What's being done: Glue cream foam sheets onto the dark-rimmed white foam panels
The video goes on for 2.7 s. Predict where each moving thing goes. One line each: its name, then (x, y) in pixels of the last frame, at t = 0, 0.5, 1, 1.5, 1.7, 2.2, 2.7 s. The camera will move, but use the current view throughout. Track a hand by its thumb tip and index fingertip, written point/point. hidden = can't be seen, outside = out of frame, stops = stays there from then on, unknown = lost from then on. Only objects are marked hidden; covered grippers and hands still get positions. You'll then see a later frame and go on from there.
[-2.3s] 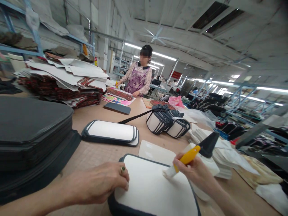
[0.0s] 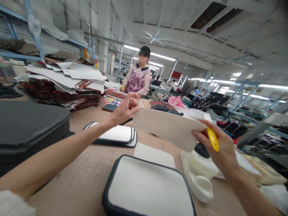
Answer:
yellow-handled glue brush: (212, 137) (215, 189) (199, 186) (197, 190) (200, 191) (197, 188) (198, 199)
cream foam sheet: (166, 128) (159, 189) (154, 193) (153, 196) (154, 195) (148, 186) (148, 187)
left hand: (139, 110)/(140, 103) (127, 162)/(133, 153) (121, 174)/(130, 163) (119, 185)/(130, 165) (119, 183)/(130, 164) (122, 175)/(129, 161) (120, 175)/(132, 173)
right hand: (193, 133)/(196, 122) (194, 182)/(197, 165) (184, 182)/(187, 169) (184, 185)/(187, 171) (185, 183)/(187, 171) (186, 183)/(185, 170) (188, 191)/(184, 181)

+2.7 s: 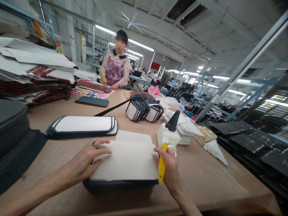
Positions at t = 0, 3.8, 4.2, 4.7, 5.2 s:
yellow-handled glue brush: (163, 159) (159, 137) (176, 133) (181, 135) (168, 147)
dark-rimmed white foam panel: (83, 124) (90, 119) (129, 149) (145, 143) (141, 161)
dark-rimmed white foam panel: hidden (56, 109) (74, 158) (100, 136) (73, 113)
left hand: (99, 159)/(111, 155) (94, 109)/(97, 107) (106, 138)/(117, 129) (87, 115)/(93, 114) unknown
right hand: (157, 156)/(154, 150) (146, 140)/(150, 133) (158, 127)/(163, 124) (170, 130)/(174, 129) (157, 143)/(161, 142)

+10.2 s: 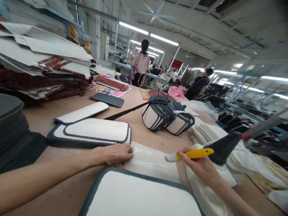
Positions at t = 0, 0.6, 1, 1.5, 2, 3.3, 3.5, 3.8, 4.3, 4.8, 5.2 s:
yellow-handled glue brush: (189, 155) (216, 168) (182, 157) (170, 169) (142, 198) hidden hidden outside outside outside outside
cream foam sheet: (152, 163) (153, 162) (158, 149) (138, 101) (48, 88) hidden outside outside outside outside outside
left hand: (126, 165)/(126, 162) (126, 162)/(125, 166) (134, 139)/(136, 142) (104, 75)/(103, 73) unknown
right hand: (180, 152)/(179, 154) (198, 163)/(191, 152) (175, 166)/(172, 149) unknown

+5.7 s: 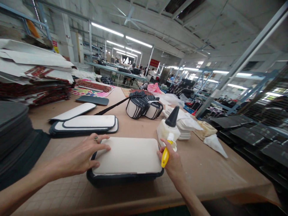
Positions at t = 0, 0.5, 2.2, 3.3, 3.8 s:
yellow-handled glue brush: (166, 153) (158, 156) hidden (165, 151) (163, 153)
cream foam sheet: (127, 156) (128, 158) (114, 145) hidden hidden
dark-rimmed white foam panel: (89, 122) (89, 122) (86, 110) (127, 162) (124, 158)
left hand: (96, 161)/(110, 151) (107, 165)/(114, 155) (93, 101)/(94, 102) (106, 158)/(104, 137) (101, 162)/(102, 140)
right hand: (160, 151)/(160, 140) (151, 155)/(152, 149) unknown

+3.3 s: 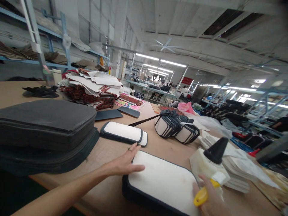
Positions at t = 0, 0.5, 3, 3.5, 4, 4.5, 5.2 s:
yellow-handled glue brush: (207, 191) (204, 191) (239, 136) (277, 127) (234, 97) (183, 116) (172, 141)
dark-rimmed white foam panel: (163, 182) (160, 176) hidden hidden hidden (153, 155) (153, 155)
bunch of cream foam sheets: hidden hidden (221, 138) (241, 126) (208, 118) (169, 131) (162, 144)
right hand: (196, 183)/(197, 177) (195, 183)/(198, 176) (233, 134)/(234, 134) (269, 120)/(267, 118) (218, 101)/(217, 94) (174, 121)/(171, 112) (172, 149)/(166, 138)

